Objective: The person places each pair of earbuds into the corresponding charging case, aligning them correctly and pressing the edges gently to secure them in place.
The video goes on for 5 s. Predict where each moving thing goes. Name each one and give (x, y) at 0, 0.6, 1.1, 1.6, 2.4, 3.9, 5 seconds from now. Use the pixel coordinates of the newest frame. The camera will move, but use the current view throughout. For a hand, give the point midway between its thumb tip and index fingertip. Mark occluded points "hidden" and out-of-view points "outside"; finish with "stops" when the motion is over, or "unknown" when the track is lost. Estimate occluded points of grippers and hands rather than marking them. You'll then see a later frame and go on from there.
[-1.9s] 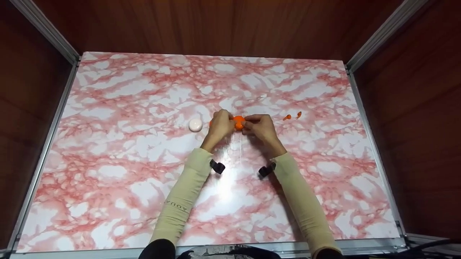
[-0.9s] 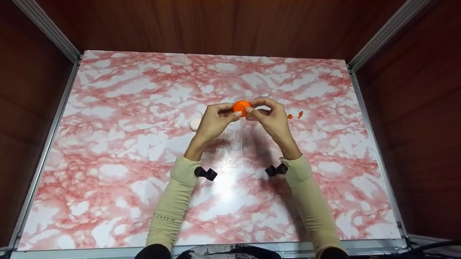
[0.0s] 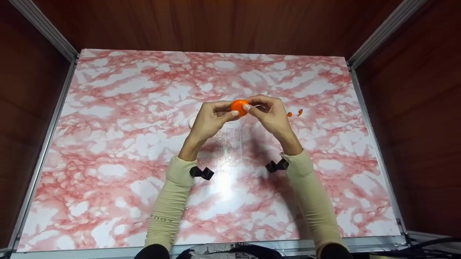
left hand: (244, 106) (243, 108) (244, 111) (244, 112) (240, 112) stops
right hand: (247, 102) (246, 100) (249, 102) (250, 101) (279, 107) (303, 115) (302, 117)

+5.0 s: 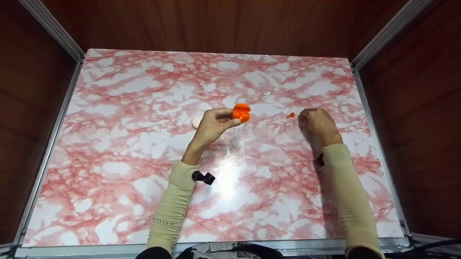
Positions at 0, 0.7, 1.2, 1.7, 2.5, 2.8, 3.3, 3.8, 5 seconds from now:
orange earbud: hidden hidden (278, 101) (264, 103) (250, 104) (247, 110) (244, 106) stops
right hand: (305, 117) (295, 108) (281, 101) (266, 103) (253, 105) (254, 108) (247, 103) stops

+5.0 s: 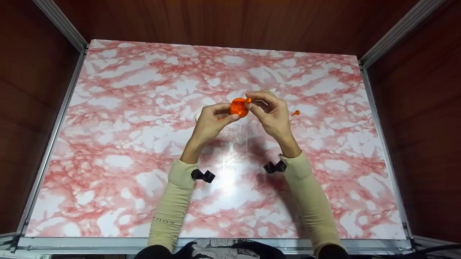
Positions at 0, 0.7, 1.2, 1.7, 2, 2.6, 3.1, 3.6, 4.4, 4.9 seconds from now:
orange earbud: (249, 101) (244, 103) (242, 105) (240, 106) hidden hidden hidden hidden hidden hidden
right hand: (250, 98) (246, 101) (245, 103) (244, 104) (244, 105) (256, 102) (286, 102) (297, 109) (298, 112) (297, 113)

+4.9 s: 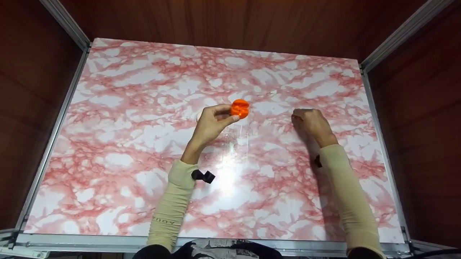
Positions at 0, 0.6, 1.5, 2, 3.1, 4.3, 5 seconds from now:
orange earbud: hidden hidden (274, 108) (259, 108) (254, 105) (250, 105) hidden
right hand: (298, 115) (297, 105) (276, 106) (261, 107) (259, 102) (255, 104) (254, 108)

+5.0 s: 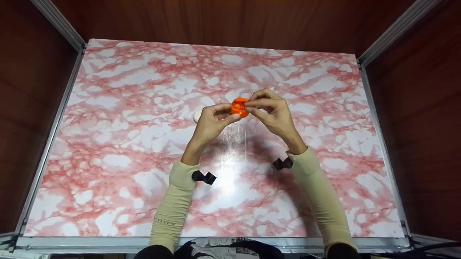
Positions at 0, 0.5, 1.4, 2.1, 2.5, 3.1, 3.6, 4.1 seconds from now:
orange round charging case: (239, 108) (240, 107) (240, 108) (239, 109) (241, 107) (245, 112) (246, 118) (244, 118)
left hand: (243, 110) (243, 109) (243, 110) (243, 109) (244, 106) (247, 109) (250, 118) (249, 119)
right hand: (250, 105) (252, 103) (250, 99) (248, 102) (248, 105) (253, 110) (255, 115) (253, 114)

